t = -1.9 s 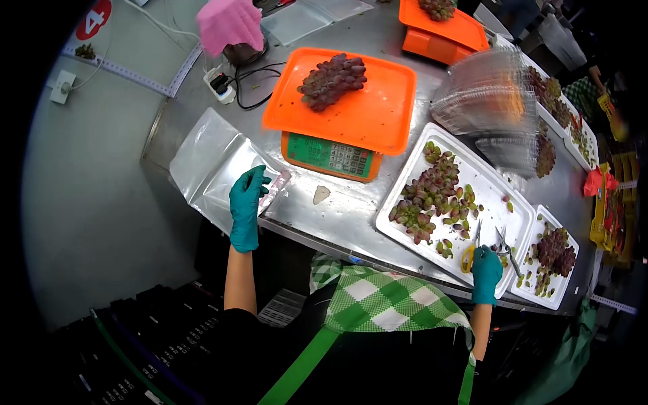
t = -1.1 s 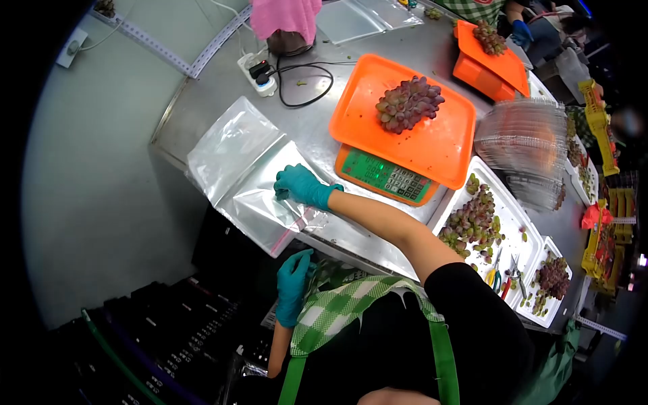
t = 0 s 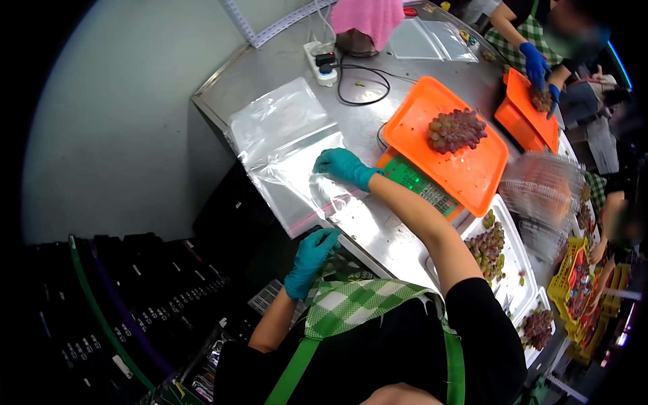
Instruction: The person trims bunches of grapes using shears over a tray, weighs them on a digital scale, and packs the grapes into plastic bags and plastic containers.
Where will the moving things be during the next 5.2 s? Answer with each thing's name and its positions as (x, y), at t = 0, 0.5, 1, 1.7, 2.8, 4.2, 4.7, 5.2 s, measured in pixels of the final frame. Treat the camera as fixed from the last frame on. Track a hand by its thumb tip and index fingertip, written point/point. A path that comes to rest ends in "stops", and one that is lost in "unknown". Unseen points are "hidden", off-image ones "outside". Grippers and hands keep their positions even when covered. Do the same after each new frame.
clear plastic bag: (294, 162) (291, 147) (285, 159) (333, 107) (532, 94) (499, 65) (517, 67) (473, 39)
left hand: (334, 236)/(339, 234) (294, 170)/(295, 158) (296, 163)/(303, 168) (374, 144)/(365, 134) (456, 209)/(464, 158) (441, 121)/(444, 110) (456, 118)/(448, 86) (427, 69)/(420, 60)
right hand: (318, 171)/(318, 169) (304, 177)/(310, 173) (315, 170)/(306, 161) (392, 178)/(401, 152) (580, 112)/(578, 88) (511, 107)/(567, 96) (500, 93)/(580, 87) (444, 137)/(466, 96)

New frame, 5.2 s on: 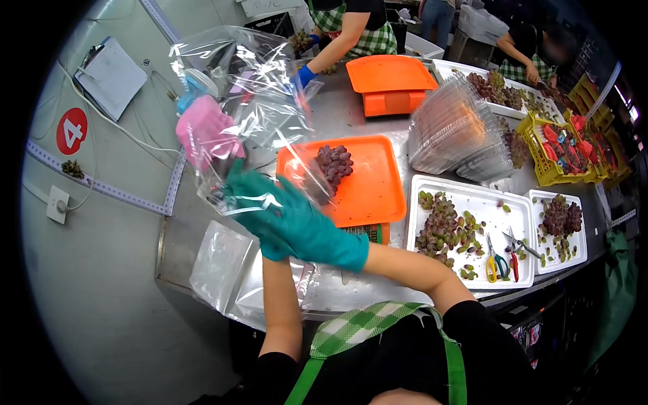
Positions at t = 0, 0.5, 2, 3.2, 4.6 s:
purple grape bunch: (330, 169) (326, 173) (517, 241) (541, 237) (543, 192)
clear plastic bag: (253, 116) (259, 124) (525, 171) (557, 188) (548, 206)
left hand: (238, 182)/(237, 173) (295, 155)/(314, 149) (529, 169)/(519, 150) (532, 250)/(566, 228) (554, 176)/(538, 156)
right hand: (262, 235)/(241, 203) (333, 170)/(356, 161) (551, 227)/(523, 219) (543, 233)/(544, 232) (557, 197)/(562, 165)

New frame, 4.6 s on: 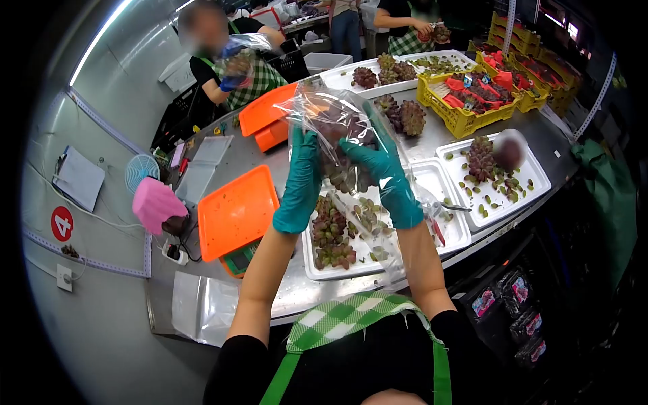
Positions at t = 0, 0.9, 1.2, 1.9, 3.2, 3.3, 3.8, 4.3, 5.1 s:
purple grape bunch: (344, 147) (291, 174) (293, 173) (316, 193) (266, 268) (255, 276) (239, 267) (240, 271) (378, 205)
clear plastic bag: (349, 157) (321, 201) (334, 205) (322, 206) (264, 269) (256, 276) (240, 263) (242, 267) (378, 205)
clear plastic clamshell container: (334, 121) (334, 121) (334, 121) (334, 121) (334, 121) (334, 121) (317, 122) (340, 85) (423, 212)
left hand: (304, 131)/(320, 119) (267, 183)/(284, 170) (274, 187)/(295, 174) (291, 195)/(315, 181) (247, 263)/(262, 253) (243, 266)/(258, 254) (231, 260)/(245, 246) (229, 259)/(242, 242) (351, 179)/(385, 182)
right hand: (340, 144)/(363, 108) (394, 242)/(394, 215) (383, 218)/(385, 195) (340, 230)/(329, 205) (248, 232)/(248, 239) (236, 250)/(256, 233) (303, 107)/(305, 108) (337, 71)/(346, 68) (419, 244)/(434, 215)

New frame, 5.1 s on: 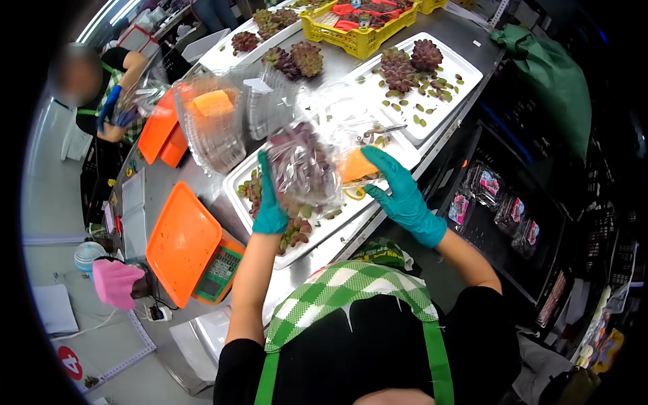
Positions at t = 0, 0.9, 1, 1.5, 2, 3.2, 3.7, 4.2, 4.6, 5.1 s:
purple grape bunch: (302, 167) (361, 155) (360, 155) (353, 154) (354, 162) (394, 161) (507, 222) (481, 237) stops
clear plastic bag: (302, 167) (361, 155) (359, 155) (352, 157) (354, 163) (394, 161) (504, 223) (479, 238) (486, 231) (486, 231)
clear plastic clamshell container: (354, 152) (371, 146) (363, 147) (354, 144) (352, 149) (397, 158) (506, 221) (480, 237) stops
left hand: (260, 155)/(298, 140) (363, 134)/(362, 127) (339, 121)/(341, 114) (299, 96)/(316, 101) (307, 118)/(316, 115) (364, 191)/(362, 188) (461, 214)/(464, 207) (428, 200)/(425, 198) (407, 184)/(404, 181) (397, 65)/(379, 66)
right hand: (366, 189)/(368, 151) (390, 164)/(396, 147) (384, 166)/(389, 148) (379, 169)/(398, 138) (382, 168)/(390, 146) (429, 188)/(428, 184) (523, 239)/(516, 239) (487, 252)/(483, 262) (482, 141)/(483, 143) (406, 57)/(410, 59)

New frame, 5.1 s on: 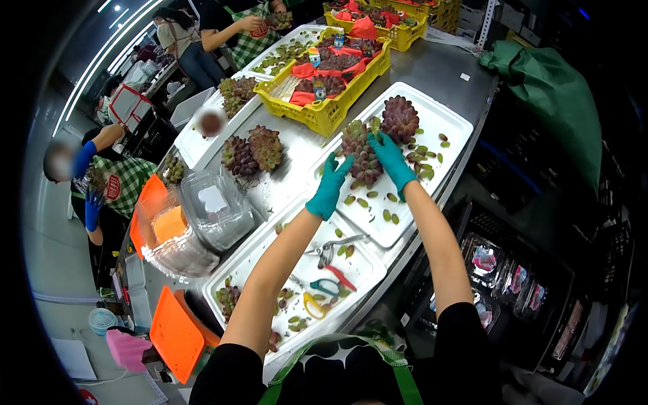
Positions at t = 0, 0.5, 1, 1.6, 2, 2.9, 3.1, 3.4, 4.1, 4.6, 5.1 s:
red-green grape bunch: (361, 152) (327, 167) (261, 262) (204, 302) (204, 307) (192, 302) (196, 297) (194, 301) (182, 319) (181, 325) (189, 320)
red-handled pruning shears: (327, 254) (327, 254) (327, 254) (279, 287) (227, 345) (241, 346) (248, 346) (258, 341) (301, 311) (308, 294) (353, 314)
left hand: (351, 160)/(337, 155) (305, 165)/(331, 161) (229, 266)/(257, 242) (178, 316)/(185, 287) (177, 322)/(177, 298) (177, 312)/(174, 308) (182, 309)/(177, 305) (179, 316)/(175, 307) (161, 330)/(157, 314) (159, 340)/(156, 309) (164, 338)/(163, 309)
right hand: (368, 137)/(378, 132) (326, 179)/(337, 150) (329, 284)/(329, 239) (303, 304)/(283, 277) (251, 339)/(218, 321) (275, 355)/(248, 332) (280, 352)/(254, 330) (286, 352)/(264, 326) (321, 320)/(309, 291) (323, 308)/(320, 288) (363, 323)/(362, 303)

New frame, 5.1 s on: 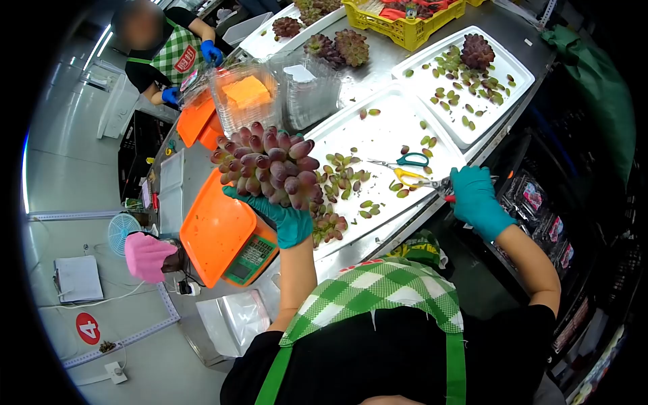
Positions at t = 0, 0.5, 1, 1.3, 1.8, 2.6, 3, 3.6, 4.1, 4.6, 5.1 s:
red-green grape bunch: (269, 166) (282, 169) (287, 168) (296, 168) (291, 162) (294, 162) (293, 166) (267, 170) (271, 170) stops
red-handled pruning shears: (446, 186) (381, 200) (376, 198) (386, 196) (387, 168) (340, 164) (361, 143) (361, 188) (361, 184) (385, 171) (375, 180)
left hand: (229, 184)/(244, 142) (252, 181)/(268, 143) (252, 184)/(278, 143) (269, 182)/(279, 152) (263, 167)/(267, 166) (260, 173)/(285, 178) (254, 168)/(277, 146) (235, 190)/(255, 166) (238, 191)/(256, 167) (246, 173)/(253, 159) (249, 173)/(260, 141)
right hand: (453, 198)/(453, 177) (376, 229)/(391, 207) (371, 225)/(390, 206) (384, 226)/(400, 196) (394, 197)/(390, 150) (335, 187)/(342, 146) (339, 177)/(342, 144) (376, 210)/(375, 178) (383, 203)/(374, 171) (387, 192)/(393, 159) (361, 213)/(367, 177)

